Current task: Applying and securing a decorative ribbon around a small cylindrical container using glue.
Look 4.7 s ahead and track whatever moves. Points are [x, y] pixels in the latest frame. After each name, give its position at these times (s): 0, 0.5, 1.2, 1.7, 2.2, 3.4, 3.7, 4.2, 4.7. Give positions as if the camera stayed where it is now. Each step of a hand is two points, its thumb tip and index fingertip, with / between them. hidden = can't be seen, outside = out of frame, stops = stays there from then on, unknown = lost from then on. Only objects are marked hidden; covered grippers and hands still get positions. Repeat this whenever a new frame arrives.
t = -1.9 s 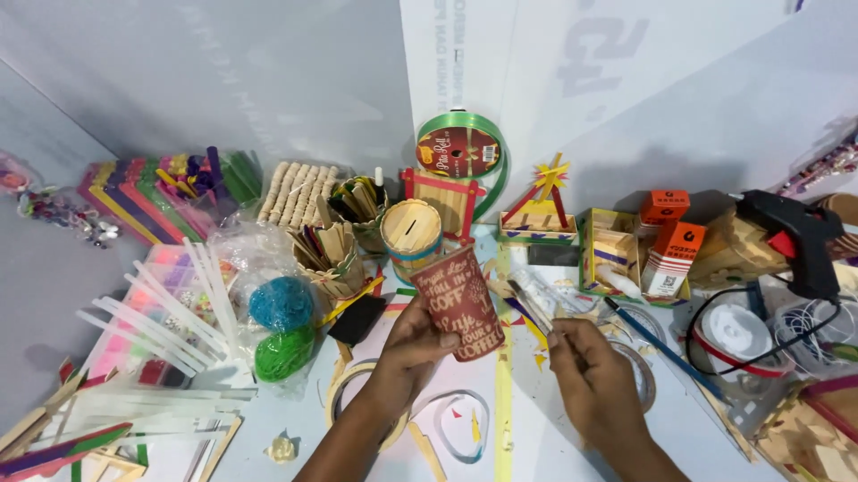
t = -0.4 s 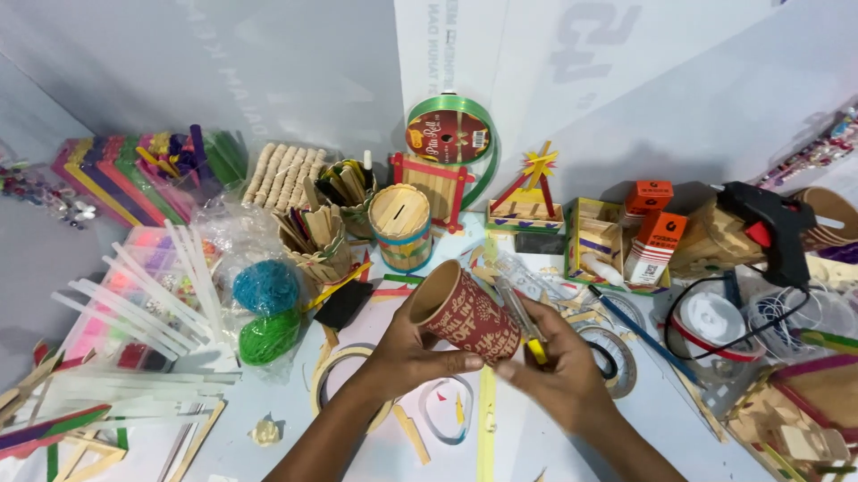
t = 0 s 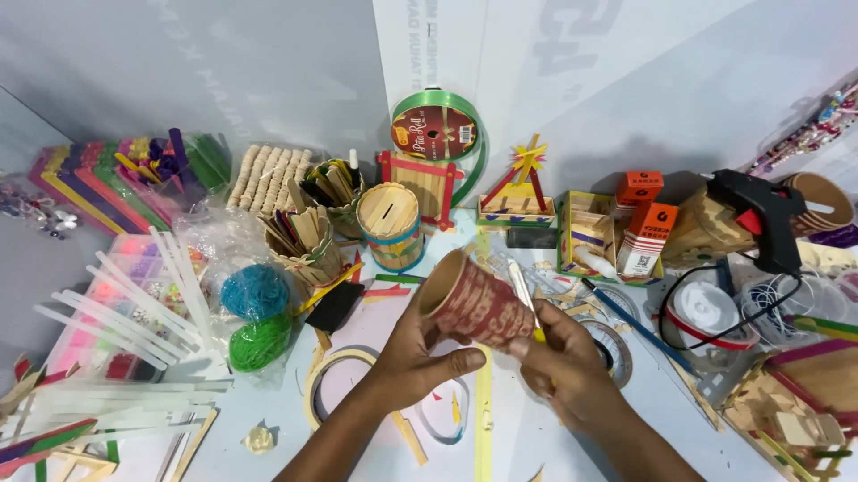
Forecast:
red printed paper cup: [477, 303] [485, 310] [443, 282] [422, 265] [427, 269] [434, 274] stops
yellow utility knife: [527, 305] [542, 350] [514, 338] stops
thin white tape roll: [603, 353] [603, 353] [576, 355] [582, 358] [599, 368] [614, 301] [609, 268] [594, 289] [594, 289]
black-handled scissors: [598, 352] [598, 352] [598, 352] [598, 352] [598, 352] [598, 352] [598, 352] [565, 329] [577, 345]
left hand: [480, 357]/[461, 272] [458, 325]/[459, 326] [423, 291]/[436, 288] [399, 280]/[410, 275] [407, 283]/[412, 275] [411, 287]/[412, 280] [411, 285]/[413, 280] [414, 286]/[417, 280] [415, 288]/[421, 279]
right hand: [513, 344]/[510, 322] [523, 322]/[515, 331] [574, 350]/[562, 336] [582, 373]/[582, 338] [597, 387]/[598, 347] [594, 346]/[602, 338] [593, 303]/[597, 304] [598, 370]/[593, 331] [592, 371]/[585, 324]

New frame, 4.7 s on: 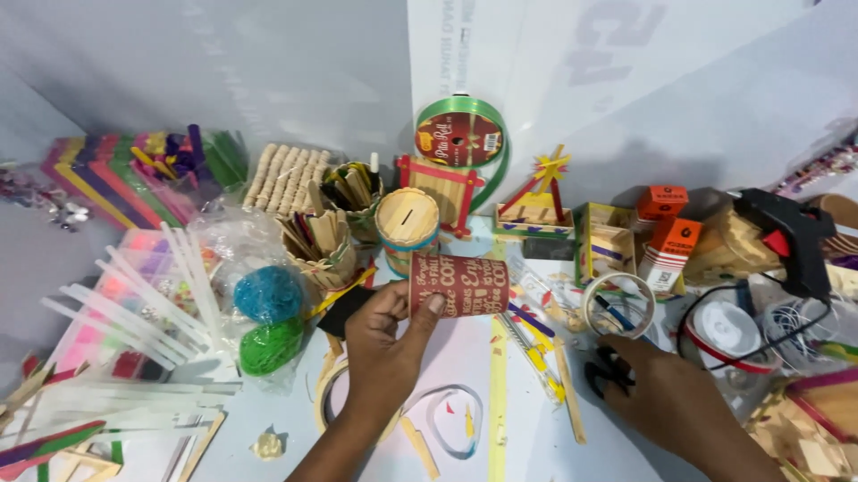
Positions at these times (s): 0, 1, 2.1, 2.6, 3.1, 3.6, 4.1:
red printed paper cup: [459, 285] [457, 278] [474, 289] [479, 309] [498, 316] [498, 328] [504, 339]
black-handled scissors: [597, 361] [524, 385] [519, 386] [516, 386] [525, 381] [519, 384] [528, 394]
left hand: [438, 298]/[443, 289] [445, 301]/[439, 296] [460, 316]/[452, 322] [453, 303]/[465, 316] [481, 328]/[491, 336] [460, 312]/[477, 315] [462, 328]/[486, 320]
right hand: [609, 388]/[601, 339] [538, 417]/[517, 390] [521, 420]/[510, 378] [520, 425]/[507, 380] [530, 416]/[515, 382] [529, 416]/[517, 381] [533, 415]/[538, 364]

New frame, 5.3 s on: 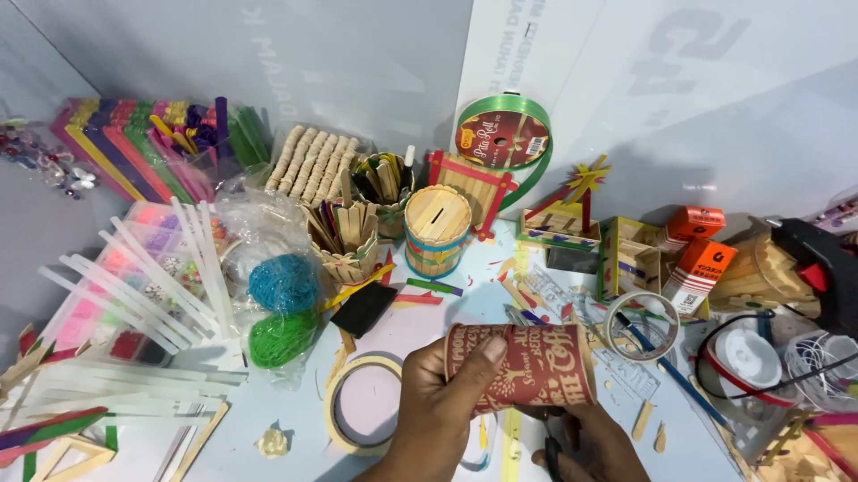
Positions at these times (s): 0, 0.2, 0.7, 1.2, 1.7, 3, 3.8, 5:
red printed paper cup: [520, 366] [516, 361] [507, 351] [502, 349] [500, 345] [498, 344] [495, 340] [488, 327]
black-handled scissors: [550, 428] [548, 429] [541, 408] [542, 412] [541, 409] [539, 413] [541, 415] [538, 424]
left hand: [499, 342]/[518, 342] [494, 336]/[509, 350] [477, 319]/[503, 328] [471, 312]/[493, 330] [469, 312]/[492, 331] [474, 312]/[495, 327] [470, 311]/[476, 346] [465, 317]/[463, 361]
right hand: [537, 443]/[544, 390] [539, 444]/[540, 394] [550, 445]/[536, 404] [541, 455]/[535, 404] [545, 450]/[535, 408] [543, 463]/[535, 413] [547, 461]/[537, 417] [552, 471]/[537, 423]

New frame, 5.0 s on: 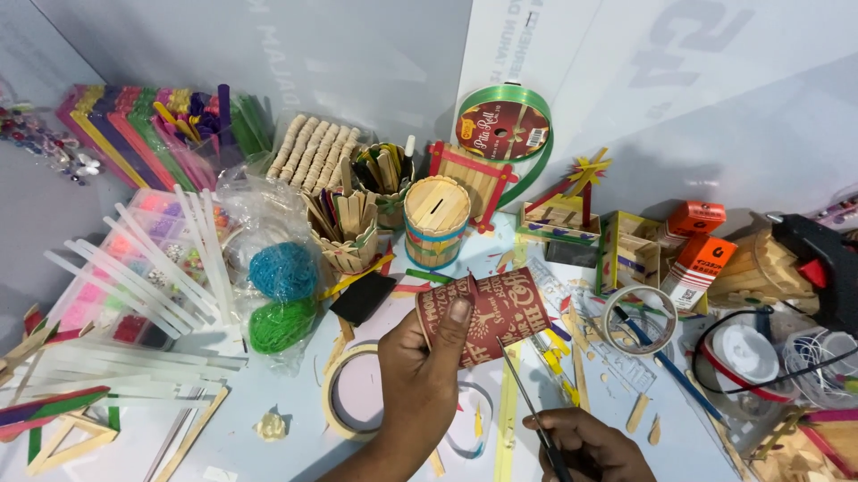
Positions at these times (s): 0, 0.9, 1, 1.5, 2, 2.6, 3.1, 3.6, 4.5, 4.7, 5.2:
red printed paper cup: [484, 316] [487, 320] [488, 320] [491, 319] [493, 319] [505, 323] stops
black-handled scissors: [534, 415] [534, 418] [534, 418] [530, 416] [530, 419] [531, 414] [529, 413] [528, 415] [523, 414] [520, 415] [516, 420]
left hand: [461, 306]/[458, 350] [460, 300]/[475, 333] [465, 304]/[478, 337] [474, 316]/[475, 350] [474, 318]/[477, 354] [486, 324]/[472, 369] [487, 328]/[474, 371] [488, 329]/[481, 372] [479, 322]/[488, 363] stops
right hand: [546, 461]/[533, 414] [542, 461]/[524, 425] [543, 461]/[524, 425] [538, 461]/[521, 422] [535, 463]/[519, 421] [528, 458]/[517, 424] [535, 456]/[516, 425] [532, 463]/[512, 433] [526, 460]/[508, 426] [532, 458]/[505, 429] [522, 468]/[506, 431]

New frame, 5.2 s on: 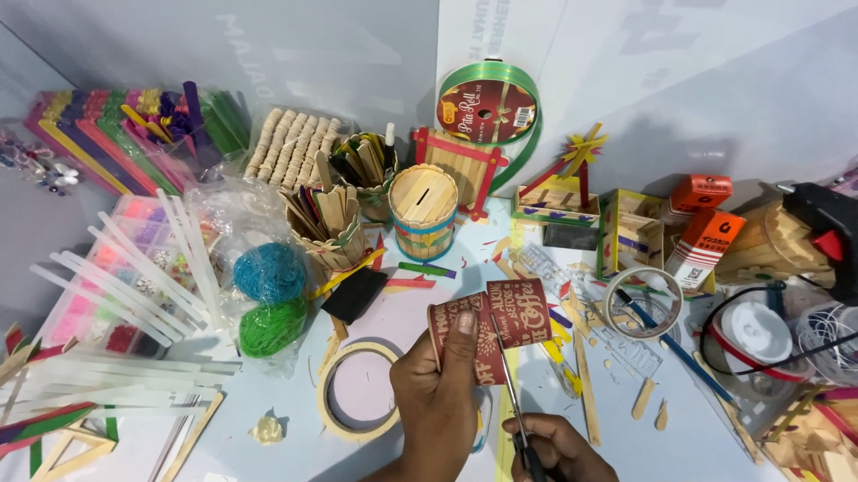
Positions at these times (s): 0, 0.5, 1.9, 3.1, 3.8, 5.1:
red printed paper cup: [492, 325] [568, 280] [568, 280] [526, 292] [529, 322] [496, 345]
paper cup rim ring: hidden [474, 343] [432, 281] [413, 288] stops
black-handled scissors: [517, 412] [522, 412] [642, 385] [622, 374] stops
left hand: [465, 320]/[479, 362] [477, 325]/[481, 377] [446, 319]/[452, 263] [477, 314]/[462, 251] [525, 351]/[497, 278] [460, 299]/[497, 313]
right hand: [527, 459]/[510, 422] [542, 440]/[508, 424] [637, 409]/[655, 392] [538, 319]/[530, 319] [542, 330]/[531, 345] [556, 342]/[552, 332]

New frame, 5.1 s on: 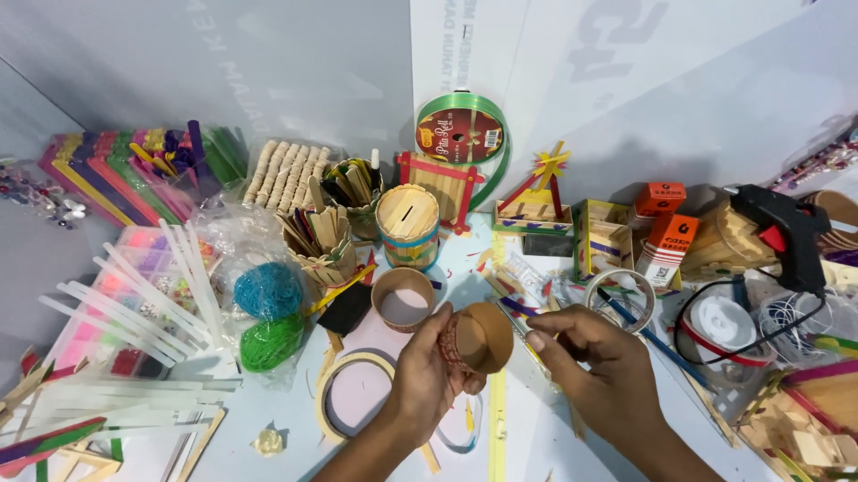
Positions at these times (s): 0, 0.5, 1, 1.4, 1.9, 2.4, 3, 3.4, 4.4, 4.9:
red printed paper cup: [476, 339] [492, 338] [452, 325] [423, 315] [340, 293] [248, 307] [247, 311] [254, 313] [225, 312] [229, 308]
paper cup rim ring: [404, 299] [404, 299] [404, 299] [404, 299] [404, 299] [404, 299] [368, 415] [428, 317] [394, 319] [415, 302]
yellow utility knife: [526, 336] [526, 336] [526, 336] [530, 335] [499, 320] [505, 335] stops
left hand: [446, 305]/[481, 316] [458, 318]/[494, 309] [405, 293]/[447, 311] [364, 284]/[407, 276] [280, 268]/[333, 257] [186, 286]/[275, 265] [183, 285]/[275, 266] [194, 289]/[279, 269] [169, 294]/[247, 266] [170, 298]/[247, 260]
right hand: [534, 337]/[531, 329] [517, 320]/[512, 325] [546, 355]/[554, 332] [541, 365]/[550, 340] [501, 380]/[497, 367] [447, 353]/[436, 328] [383, 443]/[407, 450] [469, 344]/[458, 325] [389, 336]/[389, 310] [343, 317]/[334, 316]

